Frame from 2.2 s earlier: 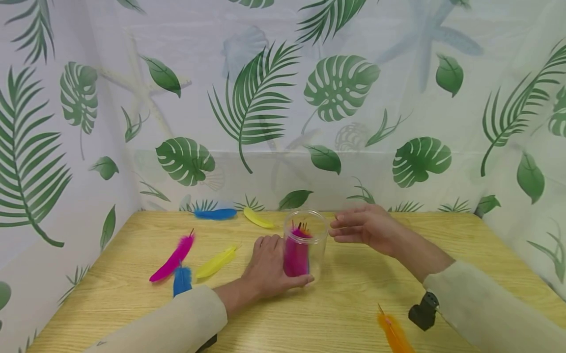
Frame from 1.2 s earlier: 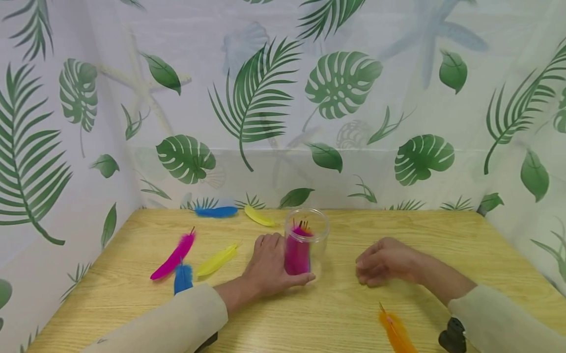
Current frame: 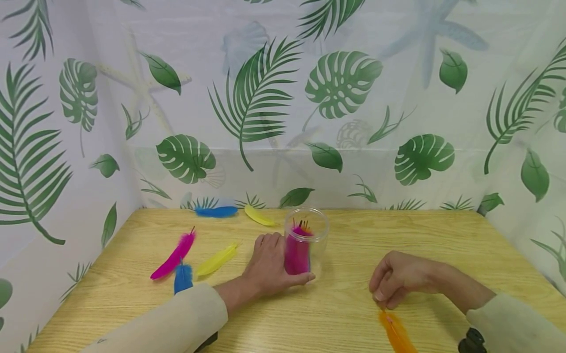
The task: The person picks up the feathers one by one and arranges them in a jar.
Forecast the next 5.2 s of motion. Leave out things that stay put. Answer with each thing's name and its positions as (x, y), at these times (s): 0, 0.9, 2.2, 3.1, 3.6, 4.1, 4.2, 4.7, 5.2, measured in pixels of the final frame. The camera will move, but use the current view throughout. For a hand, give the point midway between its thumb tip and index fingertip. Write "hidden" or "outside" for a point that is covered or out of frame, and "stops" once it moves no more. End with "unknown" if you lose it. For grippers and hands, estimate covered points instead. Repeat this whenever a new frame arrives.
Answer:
orange feather: (396, 332) (396, 332) (398, 330) (385, 313) (363, 296) (352, 276) (351, 271) (343, 232) (327, 207)
right hand: (376, 283) (376, 286) (375, 284) (368, 256) (364, 243) (361, 227) (361, 224) (359, 195) (353, 176)

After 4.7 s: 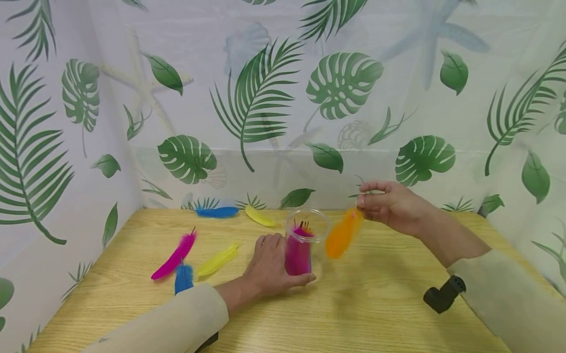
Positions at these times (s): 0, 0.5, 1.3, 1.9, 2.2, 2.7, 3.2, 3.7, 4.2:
orange feather: (344, 232) (328, 208) (317, 223) (302, 252) stops
right hand: (360, 196) (354, 177) (338, 182) (339, 198) (344, 217) (351, 246) (361, 280) (371, 313) (377, 338)

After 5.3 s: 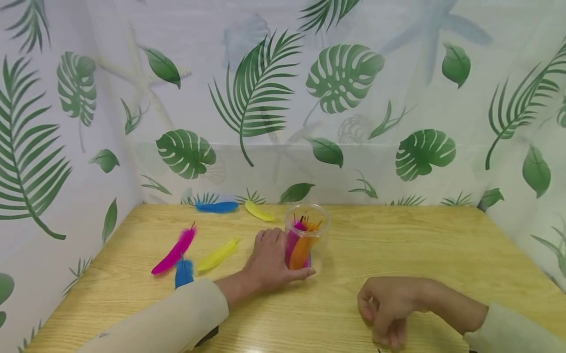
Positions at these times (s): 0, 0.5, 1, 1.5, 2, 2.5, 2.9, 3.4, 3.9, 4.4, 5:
blue feather: hidden hidden (366, 336) (359, 329) (358, 324) (353, 299) (349, 270) (344, 240) (336, 213) (320, 201) (309, 252)
right hand: (376, 322) (378, 326) (365, 302) (360, 292) (356, 282) (355, 256) (357, 233) (354, 208) (352, 185) (346, 179) (338, 197)

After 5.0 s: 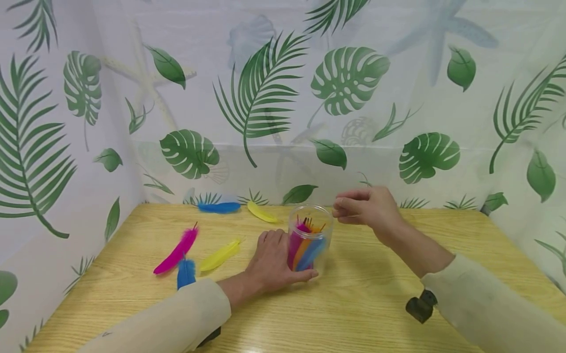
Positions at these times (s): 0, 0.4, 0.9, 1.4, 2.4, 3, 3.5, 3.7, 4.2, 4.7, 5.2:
left hand: (311, 250) (311, 249) (311, 250) (312, 248) (312, 249) (311, 252) (312, 253) (312, 253) (299, 244) (293, 237) (280, 223)
right hand: (342, 199) (342, 212) (337, 232) (323, 241) stops

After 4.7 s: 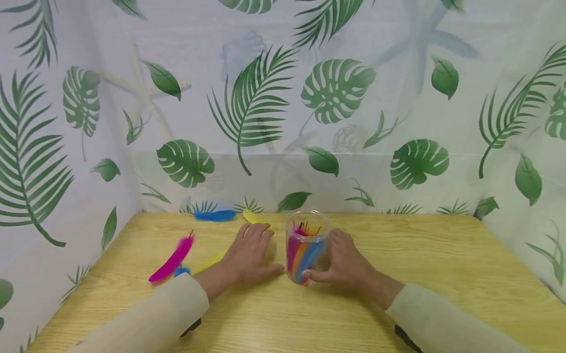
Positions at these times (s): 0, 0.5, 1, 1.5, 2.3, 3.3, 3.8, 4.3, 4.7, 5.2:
yellow feather: (254, 219) (254, 219) (256, 220) (255, 220) (254, 229) (257, 236) (260, 237) (262, 233) (271, 235) (270, 236)
left hand: (287, 243) (274, 230) (276, 221) (278, 222) (277, 234) (275, 241) (275, 242) (271, 224) stops

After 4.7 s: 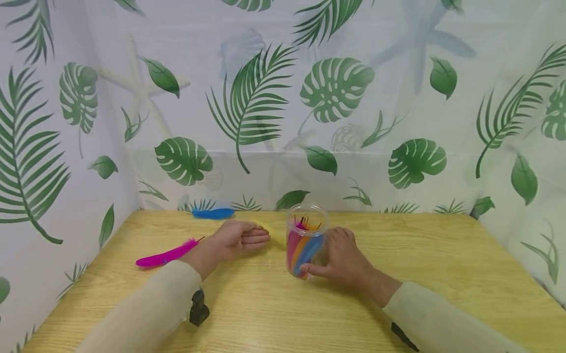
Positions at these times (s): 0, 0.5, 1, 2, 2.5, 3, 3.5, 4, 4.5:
yellow feather: (270, 233) (268, 234) (262, 218) (294, 199) (293, 210) (296, 221) (296, 224) (300, 236) (296, 251)
left hand: (270, 221) (268, 220) (262, 208) (294, 186) (294, 192) (301, 194) (305, 196) (311, 203) (295, 195)

